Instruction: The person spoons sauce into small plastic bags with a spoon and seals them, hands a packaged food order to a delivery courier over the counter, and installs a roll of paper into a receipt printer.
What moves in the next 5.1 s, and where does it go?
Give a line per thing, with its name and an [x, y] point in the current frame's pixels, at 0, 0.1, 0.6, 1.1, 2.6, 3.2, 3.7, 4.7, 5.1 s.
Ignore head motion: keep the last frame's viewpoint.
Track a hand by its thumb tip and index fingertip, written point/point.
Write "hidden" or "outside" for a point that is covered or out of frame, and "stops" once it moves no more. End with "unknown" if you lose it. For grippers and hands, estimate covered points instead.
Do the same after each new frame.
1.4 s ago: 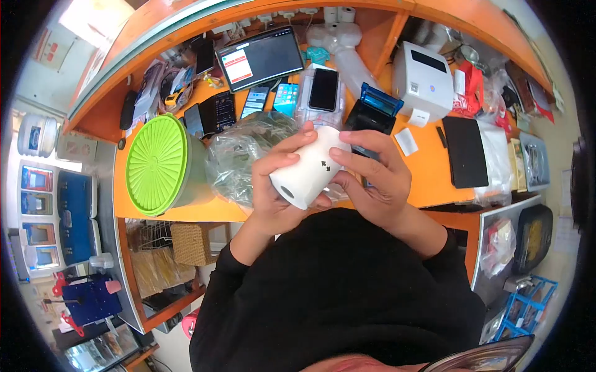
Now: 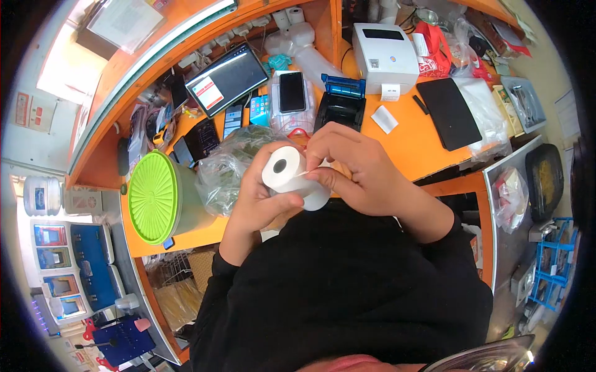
white receipt paper roll: [296, 177] [292, 179] [274, 166] [285, 166] [282, 156] [309, 134] [338, 105] [338, 103] hidden
blue receipt printer lid: [344, 86] [344, 86] [344, 86] [344, 86] [344, 86] [344, 86] [344, 86] [340, 88] [340, 105]
left hand: [304, 202]/[293, 147] [294, 194]/[289, 144] [300, 198]/[251, 146] [319, 189]/[274, 158] [291, 174]/[269, 138] [282, 156]/[282, 136] [273, 149]/[271, 136] [292, 189]/[303, 177] [292, 194]/[302, 181]
right hand: [311, 176]/[314, 166] [308, 174]/[311, 163] [311, 164]/[307, 130] [318, 159]/[319, 151] [304, 162]/[304, 140] [314, 156]/[320, 127] [342, 118]/[347, 103] [358, 101]/[352, 86] [357, 105]/[374, 92]

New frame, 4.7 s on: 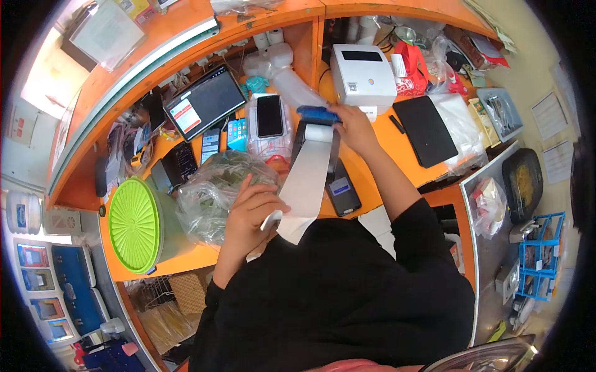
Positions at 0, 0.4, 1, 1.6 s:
blue receipt printer lid: [319, 114] [318, 131] [314, 131] [309, 130]
right hand: [336, 127]/[331, 112] [335, 130]/[351, 116] [314, 133]/[336, 128] [313, 122]/[340, 109]

